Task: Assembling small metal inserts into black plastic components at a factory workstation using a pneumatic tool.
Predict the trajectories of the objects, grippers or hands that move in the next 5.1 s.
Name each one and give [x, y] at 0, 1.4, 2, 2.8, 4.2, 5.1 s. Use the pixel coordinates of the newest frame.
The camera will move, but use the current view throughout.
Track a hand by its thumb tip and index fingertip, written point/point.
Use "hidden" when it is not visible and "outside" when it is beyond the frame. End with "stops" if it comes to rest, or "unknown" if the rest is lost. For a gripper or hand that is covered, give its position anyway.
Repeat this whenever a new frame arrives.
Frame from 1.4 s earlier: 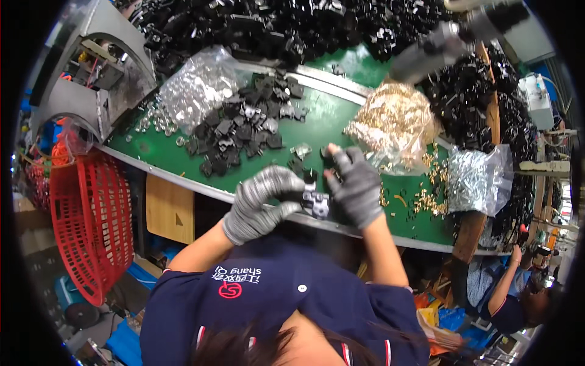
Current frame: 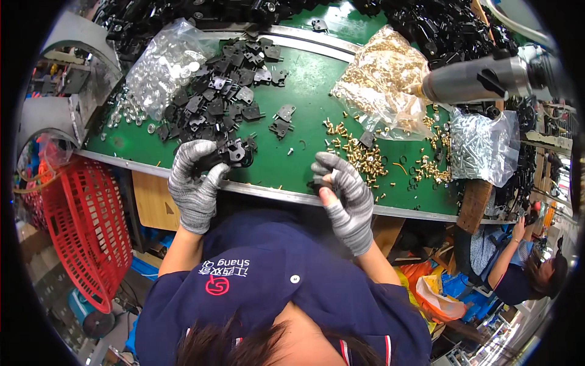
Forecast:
black plastic latch assembly: [230, 154] [319, 191] stops
left hand: [228, 168]/[214, 150] [281, 176]/[301, 162] [280, 180]/[290, 167] [314, 158]/[325, 145] [197, 101]/[207, 92] [68, 129]/[77, 115]
right hand: [319, 192]/[317, 183] [359, 168]/[359, 159] [350, 158]/[347, 154] [348, 146]/[350, 144] [180, 134]/[163, 120] [350, 132]/[343, 124]

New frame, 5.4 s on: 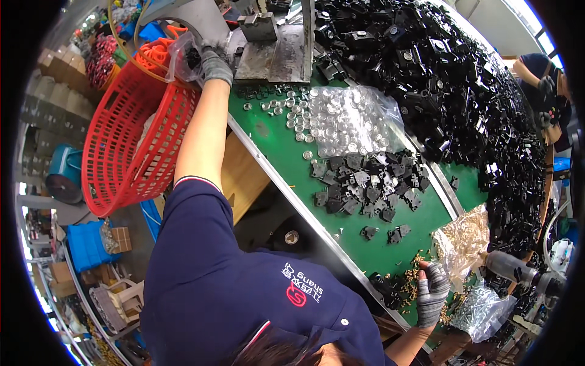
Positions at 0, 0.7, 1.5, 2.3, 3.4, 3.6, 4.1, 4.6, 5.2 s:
black plastic latch assembly: [386, 289] [384, 283] [440, 325] [442, 348] [401, 285] [396, 279] [389, 262] [384, 267] [384, 267]
left hand: [202, 42]/[216, 37] [311, 178]/[319, 163] [391, 280]/[416, 250] [371, 305]/[393, 298] [387, 281]/[410, 277] [380, 278]/[403, 271] [374, 262]/[394, 252] [371, 266]/[389, 259] [438, 285]/[456, 286]
right hand: [422, 273]/[421, 266] [381, 296]/[398, 271] [432, 333]/[442, 322] [434, 352]/[444, 346] [435, 281]/[450, 277] [433, 286]/[444, 278] [424, 289]/[435, 280] [430, 280]/[438, 274] [449, 287]/[464, 281]

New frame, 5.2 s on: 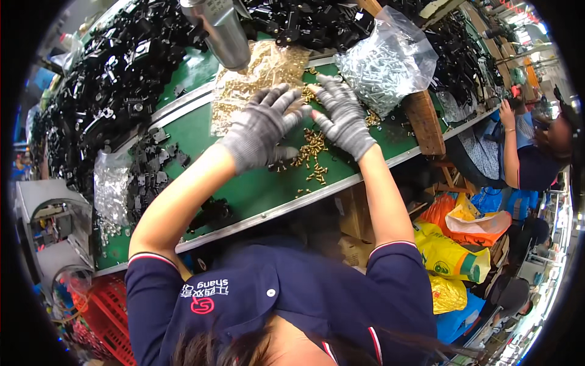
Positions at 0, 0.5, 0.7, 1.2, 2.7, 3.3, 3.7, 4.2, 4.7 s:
clear bag of brass inserts: [256, 81] [267, 69] [266, 69] [266, 70] [268, 70] [260, 78] stops
pile of loose brass inserts: [309, 153] [309, 153] [299, 146] [286, 156] [256, 159] stops
left hand: [290, 134]/[301, 108] [262, 75]/[267, 71] [259, 70]/[260, 66] [252, 68]/[254, 61] [255, 68]/[258, 64] [249, 128]/[259, 114] [251, 126]/[252, 118] [194, 164]/[194, 160] [175, 159]/[179, 154]
right hand: [315, 111]/[317, 87] [299, 116]/[297, 90] [302, 107]/[306, 80] [295, 137]/[286, 112] [264, 121]/[263, 110] [275, 108]/[273, 111] [274, 152]/[271, 143] [279, 145]/[276, 133] [276, 140]/[275, 131]

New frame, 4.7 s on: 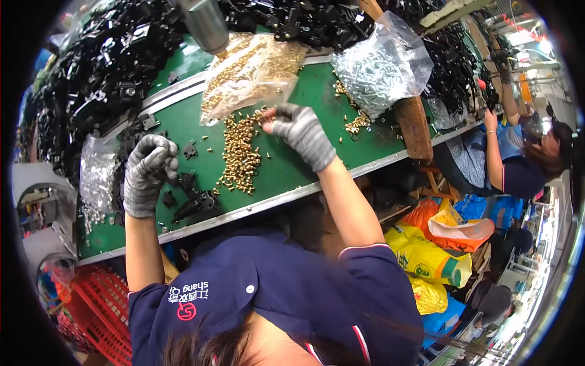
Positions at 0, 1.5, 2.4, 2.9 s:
black plastic latch assembly: [197, 204] [197, 204] [197, 204] [209, 209]
left hand: [161, 152]/[164, 147] [104, 248]/[99, 238] [74, 245]/[65, 234] [211, 219]/[205, 194]
right hand: [262, 135]/[261, 126] [97, 237]/[93, 239] [248, 146]/[240, 129] [237, 175]/[225, 144]

